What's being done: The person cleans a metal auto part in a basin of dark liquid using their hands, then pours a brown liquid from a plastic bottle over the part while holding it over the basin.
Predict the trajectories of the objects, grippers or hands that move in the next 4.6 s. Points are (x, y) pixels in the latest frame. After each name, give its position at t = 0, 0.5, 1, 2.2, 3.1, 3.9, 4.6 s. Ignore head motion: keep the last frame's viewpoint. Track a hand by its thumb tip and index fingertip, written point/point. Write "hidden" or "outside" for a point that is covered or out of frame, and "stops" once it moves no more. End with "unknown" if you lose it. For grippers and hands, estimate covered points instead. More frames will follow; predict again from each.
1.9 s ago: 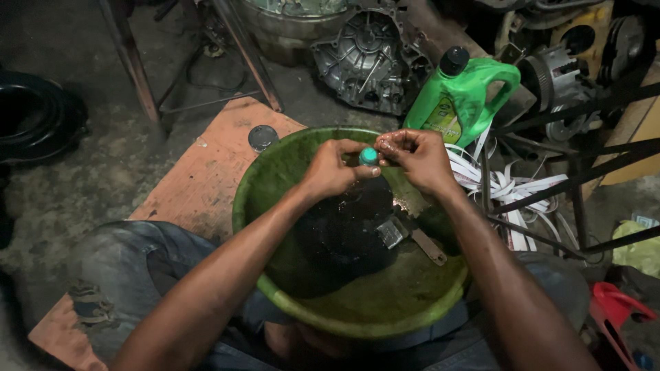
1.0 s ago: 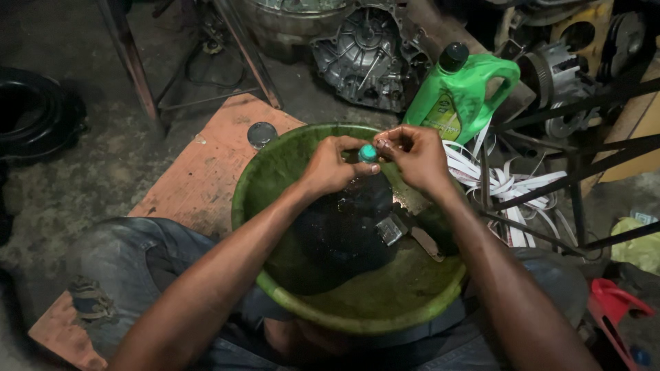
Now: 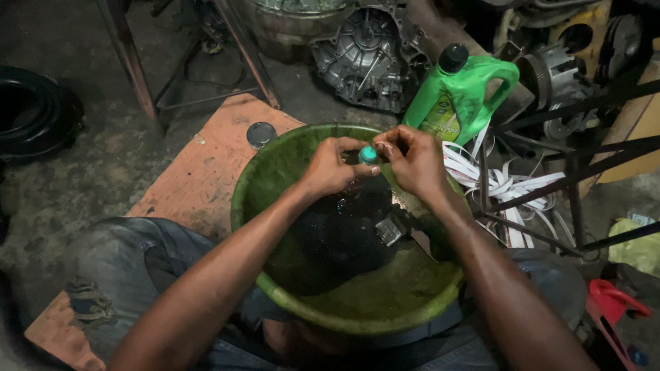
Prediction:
right hand: (384, 144)/(379, 141) (385, 148)/(373, 141) (391, 154)/(381, 142) (399, 145)/(384, 135) (394, 150)/(378, 147) (396, 148)/(383, 145) (400, 147)/(392, 141)

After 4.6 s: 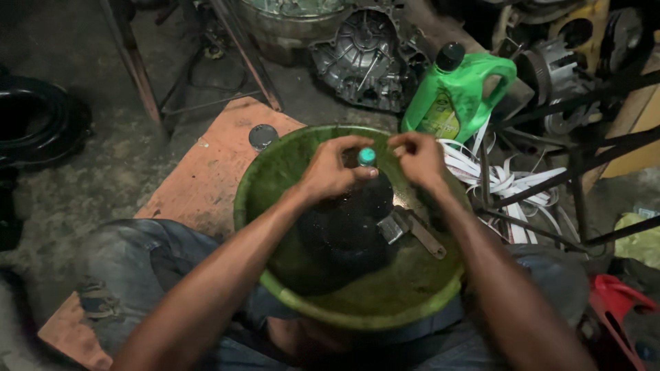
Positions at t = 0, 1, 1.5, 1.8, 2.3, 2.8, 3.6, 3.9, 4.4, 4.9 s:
plastic bottle of brown liquid with teal cap: (362, 181) (325, 167) (353, 174) (355, 170) (353, 171) (358, 174) (365, 169) (367, 169) (378, 165) (379, 171)
left hand: (371, 176)/(368, 145) (330, 154)/(323, 126) (351, 158)/(351, 123) (351, 152)/(347, 117) (348, 152)/(343, 107) (364, 161)/(359, 112) (370, 157)/(366, 107) (369, 154)/(368, 110) (361, 174)/(363, 137) (368, 158)/(363, 165)
right hand: (399, 148)/(391, 142) (341, 167)/(341, 173) (363, 141)/(356, 144) (360, 161)/(362, 141) (349, 205)/(353, 179) (345, 199)/(356, 168) (358, 197)/(373, 173) (381, 160)/(360, 168) (389, 146)/(378, 157) (388, 151)/(373, 157)

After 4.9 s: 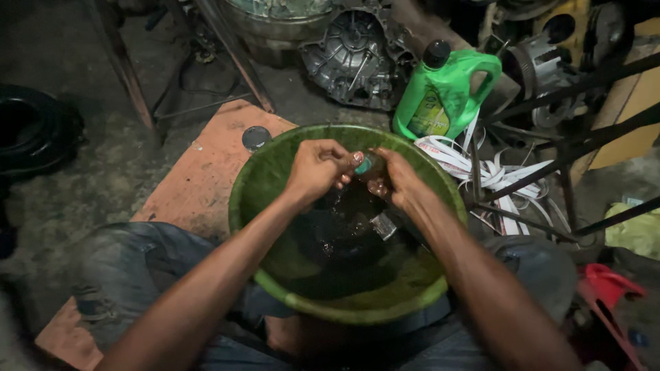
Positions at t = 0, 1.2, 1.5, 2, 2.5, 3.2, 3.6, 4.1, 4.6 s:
plastic bottle of brown liquid with teal cap: (371, 168) (377, 171) (377, 169) (392, 141) (419, 129) (425, 127) (430, 126) stops
small metal piston: (256, 138) (259, 140) (260, 145) (295, 134) (341, 181) (343, 180) (339, 177) (337, 177) (334, 169)
left hand: (358, 156)/(354, 163) (269, 135)/(256, 144) (265, 145)/(258, 149) (287, 121)/(295, 121) (341, 160)/(349, 163) (343, 169)/(351, 163) (327, 145)/(347, 158) (316, 138)/(343, 158) (322, 147)/(340, 152)
right hand: (379, 148)/(366, 155) (376, 152)/(375, 163) (376, 150)/(376, 157) (400, 135)/(393, 141) (425, 138)/(423, 110) (427, 138)/(425, 116) (429, 141)/(431, 117) (429, 136)/(439, 110) (435, 134)/(445, 104)

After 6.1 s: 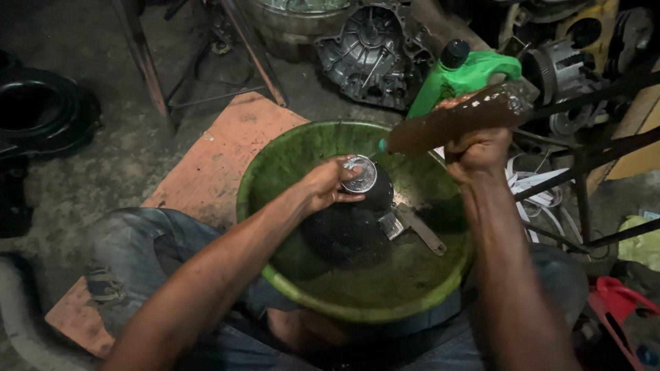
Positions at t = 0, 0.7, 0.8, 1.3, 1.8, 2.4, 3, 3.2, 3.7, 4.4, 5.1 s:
plastic bottle of brown liquid with teal cap: (458, 117) (443, 129) (444, 128) (451, 129) (457, 122) (462, 121) (456, 120) (458, 123) (458, 128) (456, 124) (452, 125)
left hand: (356, 171)/(360, 159) (359, 184)/(361, 162) (360, 186)/(362, 162) (362, 189)/(361, 163) (363, 191)/(362, 164) (357, 172)/(361, 164) (342, 152)/(348, 169) (345, 152)/(348, 170) (346, 153)/(347, 173) (342, 157)/(354, 171) (341, 162)/(356, 167)
right hand: (470, 106)/(469, 101) (452, 118)/(454, 113) (448, 132)/(459, 112) (455, 127)/(458, 113) (466, 117)/(468, 108) (477, 106)/(479, 102) (472, 112)/(476, 98) (473, 114)/(478, 104) (478, 116)/(471, 108) (473, 109)/(472, 104) (477, 103)/(468, 105)

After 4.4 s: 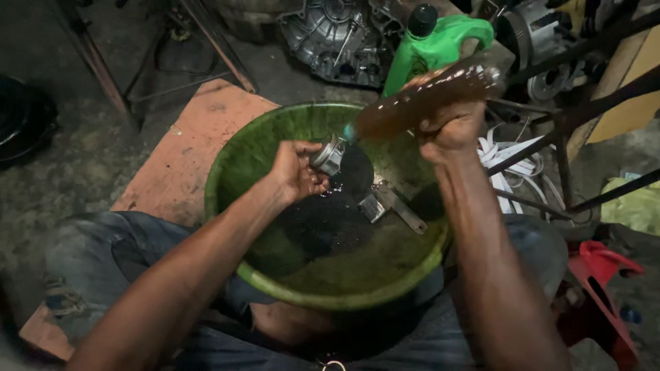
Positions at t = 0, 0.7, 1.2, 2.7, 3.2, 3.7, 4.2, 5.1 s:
left hand: (316, 144)/(330, 157) (316, 149)/(332, 153) (314, 159)/(326, 144) (313, 151)/(327, 161) (313, 151)/(329, 158) (317, 155)/(325, 155) (333, 180)/(320, 135) (330, 182)/(322, 128)
right hand: (442, 84)/(440, 78) (445, 77)/(436, 79) (461, 76)/(445, 80) (426, 110)/(440, 83) (431, 108)/(444, 78) (430, 115)/(440, 83) (431, 94)/(433, 82) (447, 74)/(438, 77)

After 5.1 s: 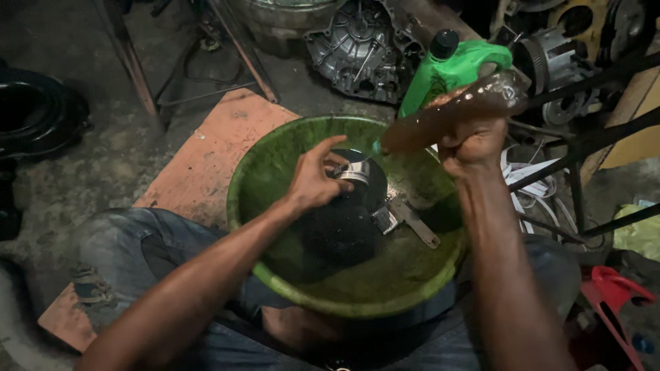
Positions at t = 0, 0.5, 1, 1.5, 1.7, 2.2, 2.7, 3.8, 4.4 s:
plastic bottle of brown liquid with teal cap: (452, 113) (455, 109) (465, 107) (454, 112) (449, 116) (433, 125) (434, 124) (443, 117) (445, 114)
small metal piston: (354, 173) (354, 177) (344, 150) (346, 152) (346, 149) (346, 144) (351, 150) (353, 163) (354, 169)
left hand: (348, 190)/(344, 136) (349, 177)/(345, 161) (326, 148)/(348, 163) (327, 147)/(350, 154) (329, 150)/(351, 153) (330, 151)/(347, 140) (332, 153)/(344, 152) (338, 157)/(348, 159) (335, 154)/(354, 172)
right hand: (473, 91)/(463, 94) (471, 86)/(467, 87) (481, 91)/(483, 87) (465, 102)/(470, 93) (464, 124)/(467, 96) (451, 132)/(450, 107) (460, 126)/(460, 128) (448, 114)/(460, 97) (447, 110)/(456, 91)

